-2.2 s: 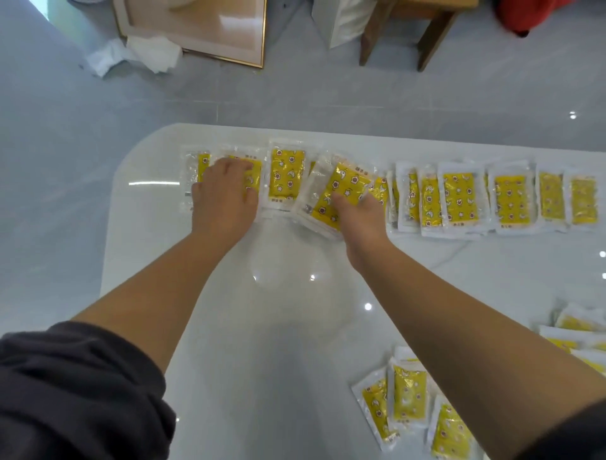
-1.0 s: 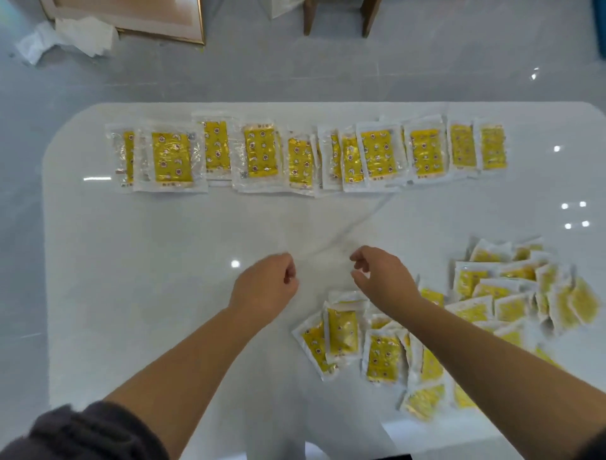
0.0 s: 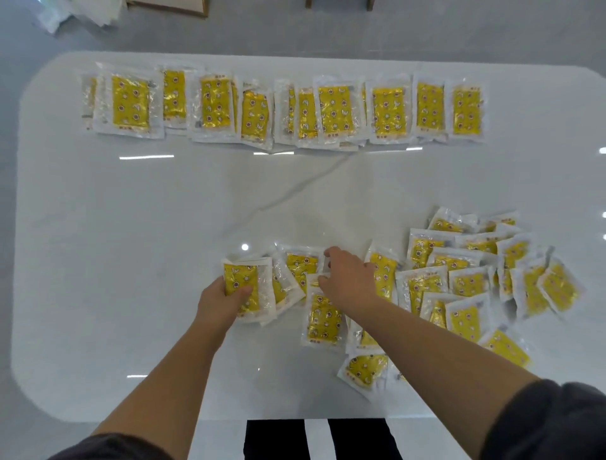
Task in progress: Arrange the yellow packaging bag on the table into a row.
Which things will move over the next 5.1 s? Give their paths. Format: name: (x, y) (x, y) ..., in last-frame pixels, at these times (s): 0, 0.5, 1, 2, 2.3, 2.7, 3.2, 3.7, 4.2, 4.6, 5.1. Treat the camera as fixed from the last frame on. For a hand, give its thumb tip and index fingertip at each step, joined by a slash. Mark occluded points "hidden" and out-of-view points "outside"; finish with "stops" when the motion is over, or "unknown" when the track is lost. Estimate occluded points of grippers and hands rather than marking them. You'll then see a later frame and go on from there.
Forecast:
yellow packet: (241, 287) (209, 282) (199, 296) (213, 285) (189, 261) (192, 253) (149, 117) (138, 90) (173, 95) (174, 101) (174, 101)
yellow packet: (276, 287) (241, 288) (233, 303) (244, 292) (218, 266) (217, 260) (185, 120) (216, 101) stops
yellow packet: (302, 269) (294, 280) (300, 252) (294, 292) (279, 245) (287, 242) (254, 112) (264, 89) (269, 88) (293, 116) (291, 115)
yellow packet: (324, 318) (324, 318) (324, 318) (285, 310) (271, 276) (257, 271) (180, 110) (180, 77) (180, 77) (243, 99) (255, 114)
left hand: (250, 287)/(249, 280) (217, 281)/(217, 268) (206, 295)/(207, 284) (219, 286)/(217, 274) (189, 261)/(187, 258) (187, 253)/(185, 251) (150, 116)/(146, 102) (131, 85)/(116, 84) (194, 118)/(199, 88) (260, 140)/(266, 101) (315, 246)/(299, 238)
right hand: (323, 270)/(328, 253) (289, 269)/(308, 252) (304, 257)/(314, 244) (300, 284)/(296, 275) (288, 236)/(281, 213) (266, 251)/(302, 253) (228, 128)/(234, 116) (256, 99)/(267, 94) (277, 100)/(278, 99) (317, 118)/(324, 120) (386, 237)/(382, 229)

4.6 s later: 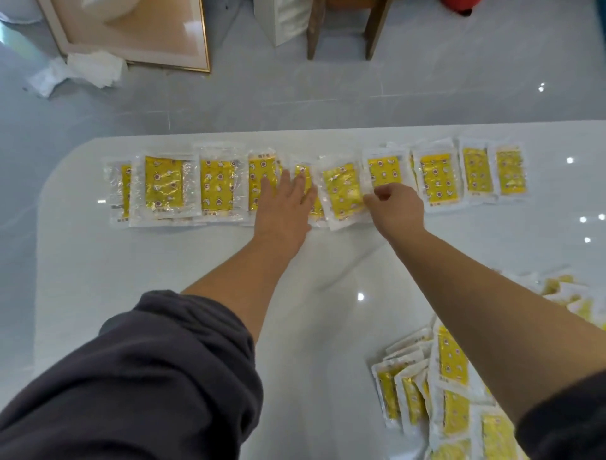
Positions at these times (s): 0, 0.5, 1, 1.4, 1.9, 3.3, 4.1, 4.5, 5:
yellow packet: (389, 391) (389, 391) (404, 378) (404, 383) (390, 406) (295, 354) (298, 184) (307, 180) (307, 180)
yellow packet: (414, 398) (414, 398) (428, 407) (426, 403) (422, 405) (323, 358) (366, 192) (366, 191) (363, 185)
yellow packet: (453, 356) (453, 356) (455, 354) (455, 355) (456, 356) (433, 326) (453, 180) (455, 173) (452, 175)
left hand: (311, 218)/(315, 177) (386, 332)/(363, 321) (418, 375)/(408, 384) (430, 379)/(421, 366) (403, 397)/(387, 374) (325, 351)/(313, 337) (312, 167)/(277, 161) (386, 232)/(385, 179) (367, 214)/(374, 171)
right hand: (371, 193)/(374, 191) (459, 314)/(449, 302) (470, 375)/(452, 349) (467, 394)/(448, 358) (455, 388)/(446, 348) (438, 324)/(443, 326) (460, 172)/(469, 175) (440, 224)/(434, 178) (446, 222)/(431, 180)

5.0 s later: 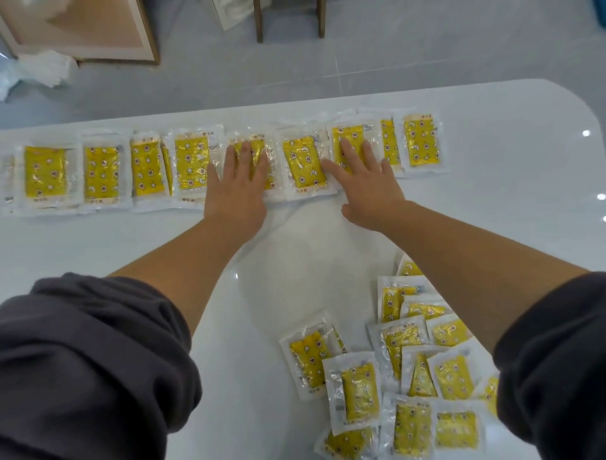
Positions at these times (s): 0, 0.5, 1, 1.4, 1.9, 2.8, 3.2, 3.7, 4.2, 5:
yellow packet: (310, 359) (316, 344) (306, 340) (295, 332) (246, 353) (222, 373) (223, 384) (233, 305) (294, 151) (268, 165)
yellow packet: hidden hidden hidden (332, 336) (277, 375) (249, 404) (252, 397) (275, 311) (328, 166) (325, 165)
yellow packet: (360, 392) (360, 392) (358, 387) (357, 387) (356, 394) (331, 390) (326, 352) (361, 283) (386, 146) (415, 144)
yellow packet: hidden hidden hidden hidden hidden hidden (305, 378) (324, 292) (357, 150) (366, 147)
left hand: (259, 194)/(259, 148) (321, 355)/(306, 333) (332, 340)/(278, 346) (320, 331)/(307, 343) (258, 358)/(242, 344) (233, 382)/(220, 369) (233, 384)/(226, 368) (243, 305)/(232, 283) (302, 152)/(290, 137) (282, 179)/(242, 154)
right hand: (348, 198)/(327, 155) (399, 346)/(377, 309) (380, 388)/(361, 354) (379, 385)/(360, 351) (361, 382)/(314, 370) (341, 372)/(325, 374) (329, 354)/(332, 358) (361, 286)/(351, 278) (394, 147)/(386, 138) (449, 151)/(450, 130)

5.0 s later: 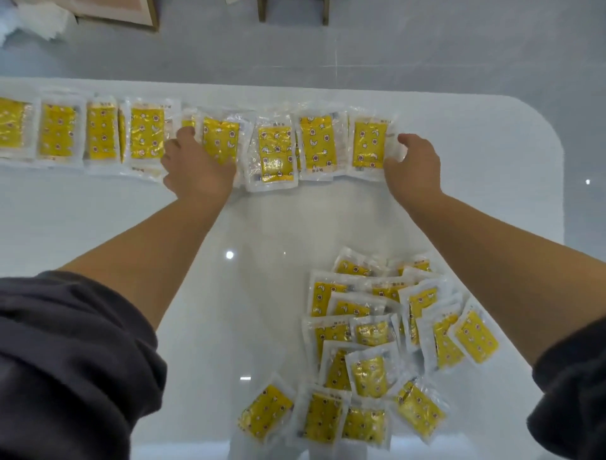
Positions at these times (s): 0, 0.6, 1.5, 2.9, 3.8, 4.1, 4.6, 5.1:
yellow packet: (266, 411) (270, 404) (239, 358) (211, 285) (205, 287) (116, 274) outside outside
yellow packet: (323, 417) (323, 417) (316, 431) (231, 309) (219, 260) (176, 262) (59, 133) (77, 130)
yellow packet: (328, 297) (328, 297) (328, 297) (295, 278) (258, 277) (207, 248) (83, 118) (48, 111)
yellow packet: hidden hidden hidden (326, 313) (234, 280) (203, 269) (97, 134) (108, 131)
left hand: (228, 161)/(190, 129) (282, 393)/(254, 359) (238, 370)/(233, 355) (211, 293)/(205, 287) (212, 291)/(198, 285) (138, 272)/(132, 256) (6, 131)/outside outside
right hand: (395, 155)/(403, 134) (338, 343)/(318, 318) (319, 407)/(307, 406) (306, 280)/(307, 261) (271, 278)/(280, 276) (217, 251)/(228, 249) (101, 122)/(122, 119) (86, 113)/(98, 121)

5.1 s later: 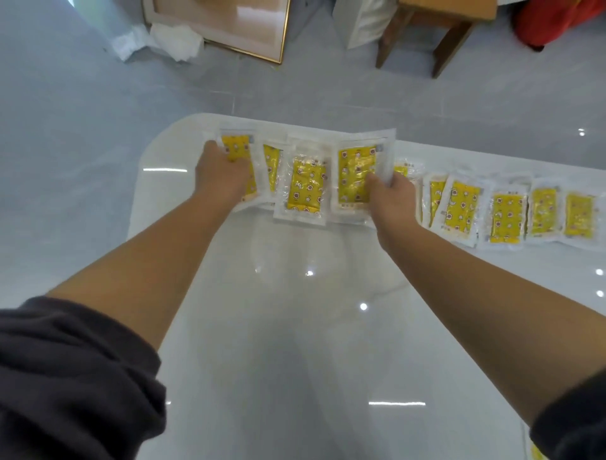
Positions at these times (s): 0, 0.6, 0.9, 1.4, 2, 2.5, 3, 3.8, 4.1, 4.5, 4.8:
yellow packet: (238, 164) (214, 165) (214, 164) (220, 168) stops
yellow packet: (357, 174) (287, 175) (287, 180) (293, 179) stops
yellow packet: hidden hidden hidden hidden (598, 390) (580, 390) (583, 391) (572, 389) (578, 391) (578, 379) (513, 299)
yellow packet: hidden hidden hidden hidden hidden hidden (599, 374) (589, 365) (597, 362) outside (550, 285)
yellow packet: outside outside outside outside outside outside outside outside outside outside (590, 303)
left hand: (239, 158)/(235, 152) (205, 172)/(188, 149) (230, 174)/(222, 154) (378, 259)/(385, 254) (593, 390)/(572, 354) (565, 375)/(566, 368) (571, 369)/(561, 358) (554, 364)/(552, 368) (556, 363)/(557, 368) (555, 342)/(563, 346) (498, 270)/(494, 273)
right hand: (372, 174)/(368, 179) (303, 185)/(299, 184) (319, 192)/(312, 196) (436, 268)/(427, 257) outside outside outside outside outside outside (583, 292)/(575, 289)

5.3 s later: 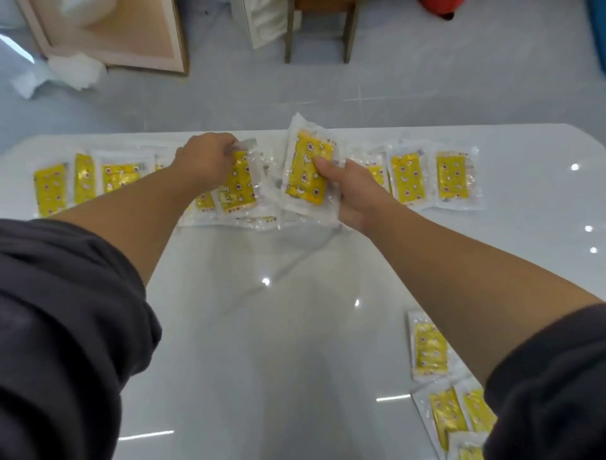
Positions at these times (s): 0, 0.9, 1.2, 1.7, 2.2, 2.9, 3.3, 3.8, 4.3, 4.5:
yellow packet: (205, 199) (200, 186) stops
yellow packet: (310, 168) (326, 180) (408, 175) (423, 170) stops
yellow packet: hidden (299, 193) (344, 187) (349, 187) (344, 185) stops
yellow packet: (431, 347) (431, 347) (431, 347) (431, 347) (417, 329) (451, 341) (474, 328) (442, 335) (283, 343) (198, 337)
yellow packet: hidden hidden (547, 359) (547, 359) (533, 343) (560, 370) (533, 340) (556, 345) (423, 339) (335, 311)
yellow packet: hidden hidden (529, 336) (529, 336) (529, 336) (529, 336) (520, 349) (535, 350) (390, 336) (294, 307)
yellow packet: hidden hidden hidden hidden hidden hidden hidden (482, 354) (329, 363) (248, 346)
left hand: (228, 152)/(236, 148) (294, 171)/(290, 173) (325, 179)/(325, 190) (365, 203)/(350, 194) (449, 349)/(399, 324) (469, 341)/(463, 342) (488, 333)/(470, 325) (456, 336)/(447, 333) (295, 349)/(295, 340) (211, 335)/(209, 331)
right hand: (311, 166)/(309, 164) (327, 171)/(333, 167) (415, 172)/(417, 170) (464, 216)/(462, 193) (514, 329)/(548, 294) (562, 366)/(559, 348) (529, 330)/(538, 324) (554, 333)/(571, 331) (414, 324)/(436, 322) (328, 298)/(343, 288)

